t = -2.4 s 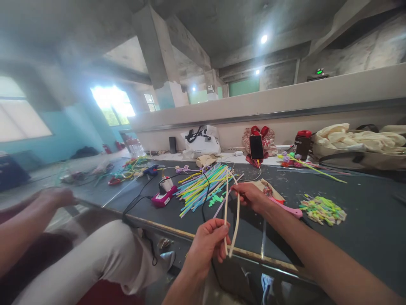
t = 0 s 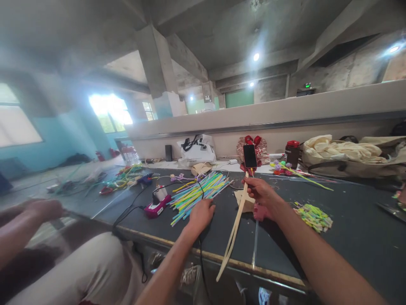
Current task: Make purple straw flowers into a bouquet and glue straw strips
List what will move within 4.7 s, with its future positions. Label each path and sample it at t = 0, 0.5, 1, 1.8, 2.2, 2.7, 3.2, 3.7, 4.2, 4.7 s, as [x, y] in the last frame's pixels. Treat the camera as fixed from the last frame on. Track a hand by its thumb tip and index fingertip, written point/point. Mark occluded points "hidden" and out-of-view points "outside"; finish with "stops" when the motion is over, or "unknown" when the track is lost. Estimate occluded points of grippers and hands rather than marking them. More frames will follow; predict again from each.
pair of cream straw strips: [235, 227] [235, 236] [235, 236] [234, 241] [232, 240] [231, 236] [224, 232] [232, 224] [231, 248] [238, 246]
single cream straw strip: hidden hidden hidden hidden [191, 188] [173, 168] [223, 202] [231, 223] [225, 248] [233, 245]
left hand: [216, 208]/[216, 204] [192, 203]/[194, 203] [199, 209]/[196, 207] [194, 199]/[192, 197] [186, 193]/[184, 197] [169, 175]/[165, 176] [217, 213]/[218, 215] [218, 246]/[222, 248] [236, 202]/[240, 214] [243, 202]/[248, 205]
right hand: [244, 180]/[241, 183] [240, 185]/[238, 189] [240, 185]/[239, 191] [237, 188]/[235, 193] [236, 189]/[233, 192] [234, 186]/[231, 189] [231, 194]/[227, 192] [242, 184]/[240, 185] [233, 189]/[232, 194] [239, 187]/[240, 191]

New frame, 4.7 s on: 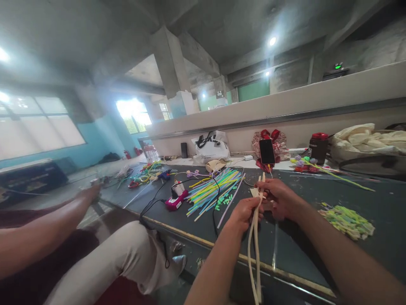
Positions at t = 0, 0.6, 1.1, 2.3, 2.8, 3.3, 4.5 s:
pair of cream straw strips: [255, 242] [247, 237] [248, 236] [250, 243] [250, 243] [251, 246] [243, 248]
single cream straw strip: [250, 241] [244, 236] [244, 235] [248, 243] [248, 243] [249, 245] [242, 248]
right hand: [255, 183]/[257, 187] [253, 183]/[254, 189] [257, 181]/[255, 183] [253, 184]/[251, 185] [252, 184]/[250, 184] [251, 186]/[248, 187] [250, 191]/[249, 194]

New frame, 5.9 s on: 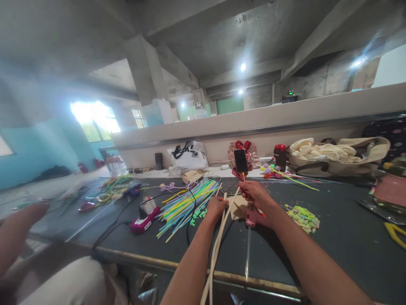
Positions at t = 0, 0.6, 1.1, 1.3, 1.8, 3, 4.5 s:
single cream straw strip: [219, 239] [231, 240] [226, 240] [222, 246] [220, 252] [222, 257] [220, 269]
left hand: [228, 199]/[226, 199] [235, 196]/[237, 201] [243, 203]/[241, 209] [241, 209]/[238, 216] [240, 215]/[238, 220] [246, 227]/[246, 230] [247, 237]/[243, 243]
right hand: [238, 183]/[236, 185] [242, 174]/[241, 180] [249, 187]/[251, 193] [262, 204]/[263, 203] [269, 209]/[269, 208] [255, 215]/[254, 219] [250, 226]/[251, 230]

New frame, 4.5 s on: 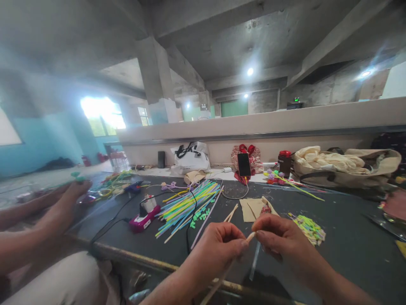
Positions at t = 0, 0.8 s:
single cream straw strip: [222, 278] [221, 291]
right hand: [254, 234]/[255, 238] [254, 258]/[248, 265]

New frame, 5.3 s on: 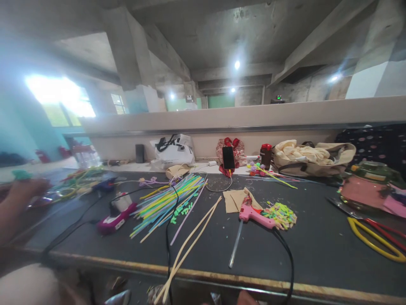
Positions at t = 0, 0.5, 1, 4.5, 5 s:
single cream straw strip: hidden hidden outside [240, 303] [240, 296]

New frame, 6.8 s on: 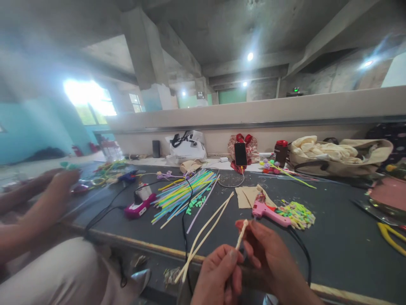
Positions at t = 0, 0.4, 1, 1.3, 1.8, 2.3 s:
single cream straw strip: [238, 246] [248, 261] [242, 273] [245, 289] [209, 249] [239, 252]
right hand: [249, 224]/[237, 229] [249, 224]/[248, 232] [232, 236]/[235, 252] [223, 267]/[233, 284] [238, 301]/outside unknown

